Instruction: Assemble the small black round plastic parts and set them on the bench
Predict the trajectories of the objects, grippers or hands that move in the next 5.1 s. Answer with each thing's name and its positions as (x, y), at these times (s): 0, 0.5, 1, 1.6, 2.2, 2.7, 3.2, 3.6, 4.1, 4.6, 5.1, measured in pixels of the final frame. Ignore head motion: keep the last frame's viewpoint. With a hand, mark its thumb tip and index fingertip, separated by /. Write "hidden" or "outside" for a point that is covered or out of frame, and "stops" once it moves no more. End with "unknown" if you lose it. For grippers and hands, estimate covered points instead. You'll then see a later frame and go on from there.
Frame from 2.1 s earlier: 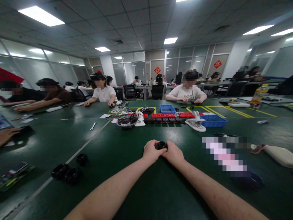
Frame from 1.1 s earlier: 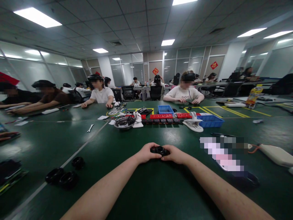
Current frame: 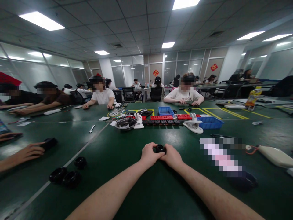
left hand: (162, 153)/(158, 147) (162, 154)/(159, 147) (163, 155)/(162, 146) (163, 158)/(163, 147) (163, 153)/(158, 146) (161, 154)/(160, 146) (161, 156)/(162, 144) (161, 157)/(163, 146) (164, 157)/(160, 147) (162, 153)/(157, 145) (161, 157)/(162, 145)
right hand: (160, 155)/(164, 151) (161, 158)/(161, 142) (165, 158)/(159, 149) (164, 160)/(161, 154) (159, 155)/(164, 151) (162, 159)/(160, 147) (164, 160)/(159, 153) (163, 160)/(159, 153) (161, 161)/(164, 153) (159, 154)/(163, 151) (162, 160)/(158, 150)

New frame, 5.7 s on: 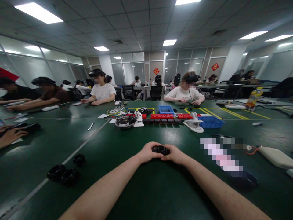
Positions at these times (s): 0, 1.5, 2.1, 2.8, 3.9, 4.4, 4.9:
right hand: (162, 159)/(161, 152) (163, 160)/(161, 154) (163, 160)/(162, 154) (159, 152)/(163, 151) (164, 161)/(162, 155) (160, 157)/(165, 152) (160, 154)/(163, 149)

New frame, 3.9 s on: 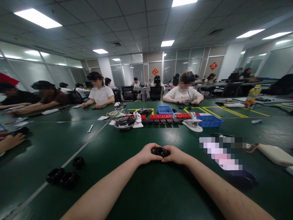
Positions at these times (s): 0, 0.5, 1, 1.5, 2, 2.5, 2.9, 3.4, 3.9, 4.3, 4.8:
left hand: (162, 159)/(161, 149) (163, 156)/(159, 148) (161, 152)/(158, 145) (160, 157)/(161, 144) (162, 157)/(161, 147) (162, 154)/(157, 146) (162, 157)/(160, 148) (162, 160)/(161, 149) (162, 160)/(161, 149) (163, 157)/(159, 149) (161, 159)/(159, 149)
right hand: (163, 161)/(161, 155) (159, 158)/(164, 153) (159, 154)/(162, 149) (162, 159)/(158, 150) (161, 160)/(162, 153) (159, 155)/(164, 152) (160, 160)/(159, 149) (162, 161)/(158, 153) (162, 162)/(161, 154) (159, 160)/(164, 153) (160, 163)/(158, 148)

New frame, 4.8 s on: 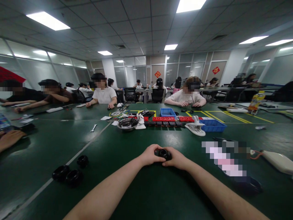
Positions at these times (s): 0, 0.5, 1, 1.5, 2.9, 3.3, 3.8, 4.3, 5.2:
right hand: (164, 165)/(161, 150) (166, 165)/(162, 157) (166, 165)/(165, 157) (161, 160)/(166, 155) (166, 163)/(163, 158) (163, 162)/(166, 156) (163, 156)/(165, 154) (165, 162)/(162, 152) (165, 161)/(163, 151)

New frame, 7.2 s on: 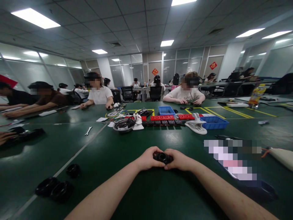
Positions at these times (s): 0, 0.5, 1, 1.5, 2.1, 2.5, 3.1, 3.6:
small black round plastic assembly: (163, 158) (162, 156) (160, 153) (160, 152) (161, 156) (161, 156) (161, 155) (161, 153)
left hand: (164, 166)/(163, 155) (165, 165)/(162, 154) (164, 157)/(159, 150) (163, 157)/(158, 149) (163, 167)/(163, 151) (162, 164)/(163, 152) (164, 162)/(161, 152) (164, 158)/(158, 150)
right hand: (166, 169)/(163, 160) (164, 169)/(163, 158) (162, 159)/(165, 155) (158, 163)/(165, 155) (165, 168)/(160, 156) (166, 167)/(161, 160) (163, 166)/(165, 159) (160, 160)/(164, 155)

